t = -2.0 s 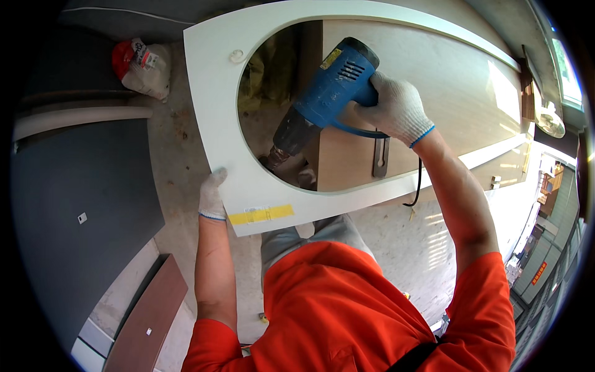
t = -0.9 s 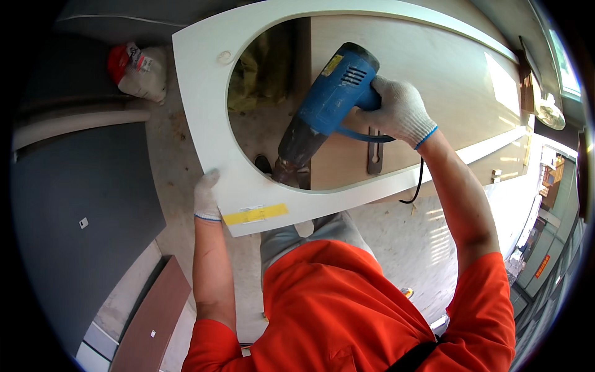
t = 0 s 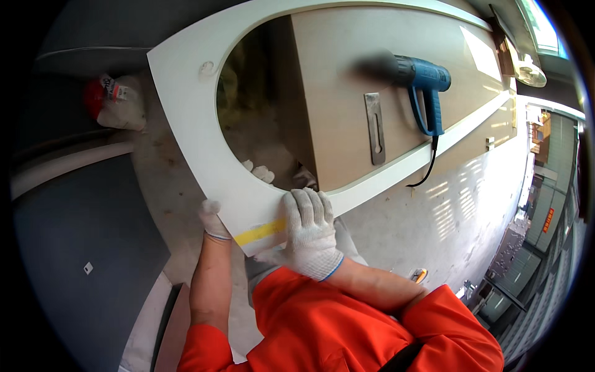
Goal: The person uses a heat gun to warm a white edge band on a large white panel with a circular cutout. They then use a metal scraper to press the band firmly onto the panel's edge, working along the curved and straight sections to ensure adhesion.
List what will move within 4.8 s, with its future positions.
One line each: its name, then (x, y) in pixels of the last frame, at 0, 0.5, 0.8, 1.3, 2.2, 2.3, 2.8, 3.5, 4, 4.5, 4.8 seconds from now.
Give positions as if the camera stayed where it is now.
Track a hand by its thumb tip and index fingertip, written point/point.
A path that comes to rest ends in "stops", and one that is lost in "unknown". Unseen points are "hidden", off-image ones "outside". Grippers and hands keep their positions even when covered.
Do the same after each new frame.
white panel with arched cutout: (205, 153) (208, 150) (210, 143) (195, 133) (199, 124) (200, 124) (200, 128) (195, 131) (194, 128) stops
left hand: (215, 206)/(251, 163) (217, 202)/(252, 161) (268, 226)/(227, 173) (282, 218)/(282, 180) (286, 230)/(298, 186) (287, 229)/(300, 186) (288, 227)/(302, 189) (280, 213)/(288, 172) (271, 211)/(281, 167) (258, 204)/(268, 162) (283, 215)/(285, 173)
right hand: (265, 248)/(288, 194) (249, 237)/(273, 188) (301, 233)/(329, 222) (284, 204)/(270, 208) (365, 172)/(371, 189) (368, 168)/(374, 186) (351, 175)/(370, 188) (360, 172)/(375, 185) stops

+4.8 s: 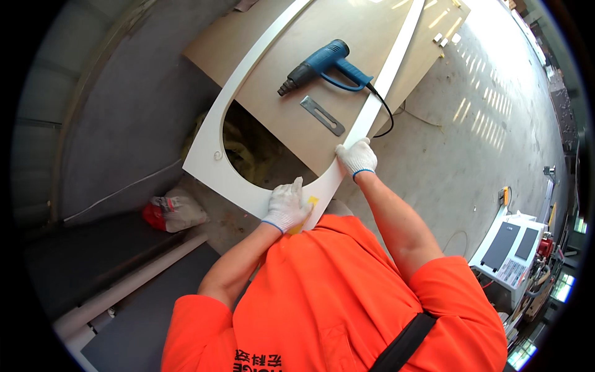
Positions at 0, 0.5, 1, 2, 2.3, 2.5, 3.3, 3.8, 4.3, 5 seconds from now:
slotted metal scraper: (322, 115) (319, 112) (315, 119) (267, 193) (269, 193) (286, 200) (267, 194) (262, 192) (249, 184) (239, 180)
white panel with arched cutout: (230, 184) (242, 189) (242, 193) (256, 197) stops
left hand: (311, 205)/(297, 179) (321, 203)/(309, 190) (280, 203)/(262, 186) (230, 186)/(237, 184) stops
right hand: (340, 146)/(365, 145) (328, 122)/(340, 114) (316, 128)/(318, 122) (277, 199)/(272, 181) (277, 198)/(274, 185) (286, 200)/(286, 198) (275, 199)/(269, 182) (271, 198)/(265, 181) (259, 189)/(252, 172) (246, 187)/(246, 168)

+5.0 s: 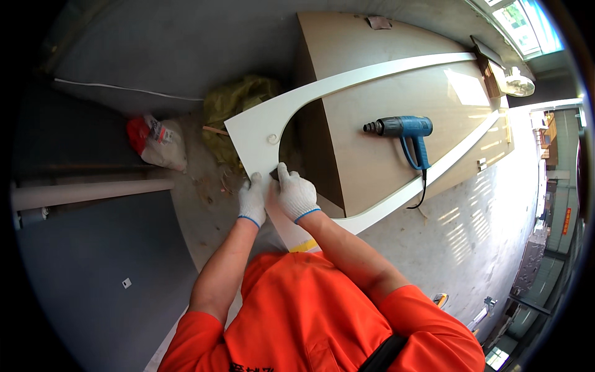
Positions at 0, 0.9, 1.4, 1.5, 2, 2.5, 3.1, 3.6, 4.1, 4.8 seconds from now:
blue heat gun: (409, 126) (409, 126) (409, 126) (405, 124) (419, 147) (377, 204) (358, 154) (403, 124) (370, 133) (381, 130)
slotted metal scraper: (276, 175) (327, 152) (380, 145) (378, 155) stops
left hand: (256, 173)/(263, 173) (281, 105)/(277, 105) (276, 104)/(274, 104) (271, 101)/(271, 101) (271, 98)/(270, 98) (276, 101)/(276, 107) (275, 105)/(274, 109) (274, 107)/(274, 112) (274, 105)/(271, 109) (277, 102)/(272, 108)
right hand: (274, 184)/(283, 165) (321, 163)/(329, 158) (374, 154)/(388, 151) (397, 146)/(413, 143) (424, 176)/(432, 172) (361, 226)/(370, 231) (356, 182)/(364, 183) (395, 148)/(403, 156) (370, 163)/(377, 169) (376, 156)/(382, 162)

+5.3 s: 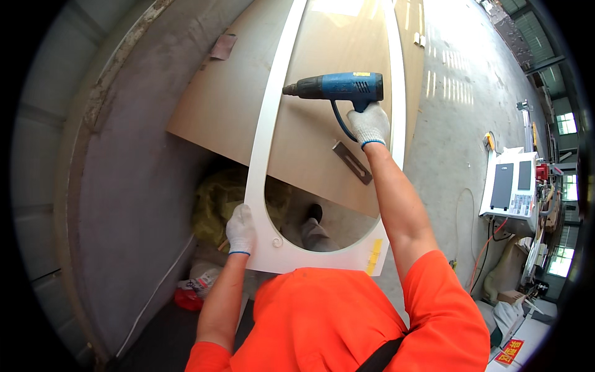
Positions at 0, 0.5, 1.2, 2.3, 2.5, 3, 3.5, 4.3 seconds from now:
blue heat gun: (343, 87) (328, 151) (327, 150) (333, 123) (329, 157) (332, 195) (329, 131) (335, 92)
right hand: (353, 113)/(365, 106) (349, 168)/(358, 158) (349, 166)/(357, 157) (351, 140)/(360, 133) (351, 170)/(358, 159) (355, 203)/(356, 188) (349, 149)/(357, 141) (352, 115)/(361, 108)

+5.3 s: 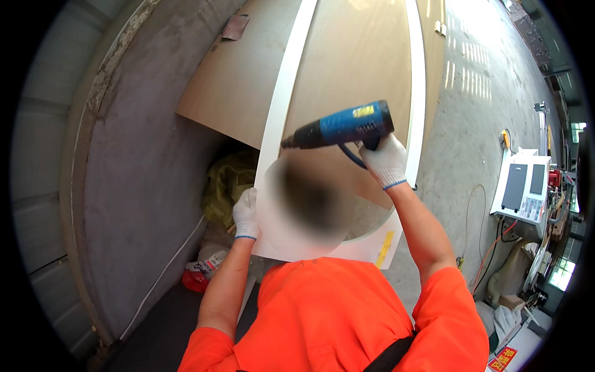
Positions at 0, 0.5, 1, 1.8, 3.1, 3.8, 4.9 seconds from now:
blue heat gun: (346, 126) (360, 73) (341, 131) (342, 142) (390, 66) stops
slotted metal scraper: (367, 150) (367, 150) hidden hidden (341, 175) (299, 228) (294, 222)
white panel with arched cutout: (320, 251) (320, 249) (319, 250) (318, 250) (320, 252) (303, 251) (303, 249)
left hand: (252, 190)/(256, 197) (252, 191)/(257, 196) (253, 189)/(257, 194) (251, 189)/(255, 193) (258, 183)/(259, 191) (263, 172)/(268, 185) (263, 174)/(268, 184)
right hand: (363, 144)/(373, 134) (372, 98)/(383, 91) (363, 145)/(371, 134) (361, 159)/(371, 145) (346, 183)/(343, 172) (303, 235)/(301, 218) (299, 229)/(295, 213)

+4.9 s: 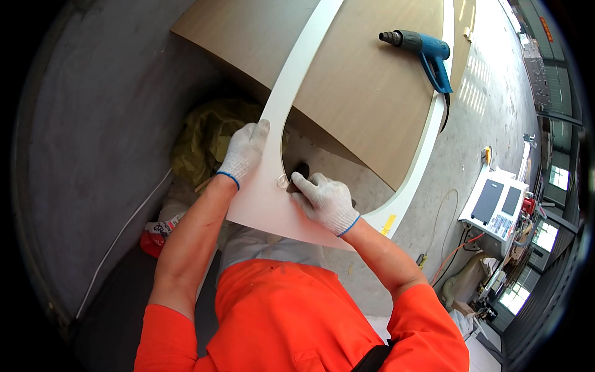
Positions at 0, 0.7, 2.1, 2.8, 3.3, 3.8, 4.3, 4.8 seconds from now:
slotted metal scraper: (296, 187) (290, 165) (297, 112) (305, 93) (308, 85) (310, 78) (324, 49) (337, 23)
left hand: (265, 121)/(264, 137) (266, 122)/(265, 137) (266, 126)/(264, 142) (265, 129)/(262, 145) (289, 119)/(268, 100) (296, 91)/(280, 63) (295, 102)/(280, 65) (296, 103)/(280, 67)
right hand: (298, 196)/(296, 176) (290, 174)/(292, 154) (293, 115)/(302, 100) (300, 93)/(309, 85) (304, 87)/(313, 77) (304, 77)/(312, 68) (317, 48)/(325, 43) (331, 22)/(337, 22)

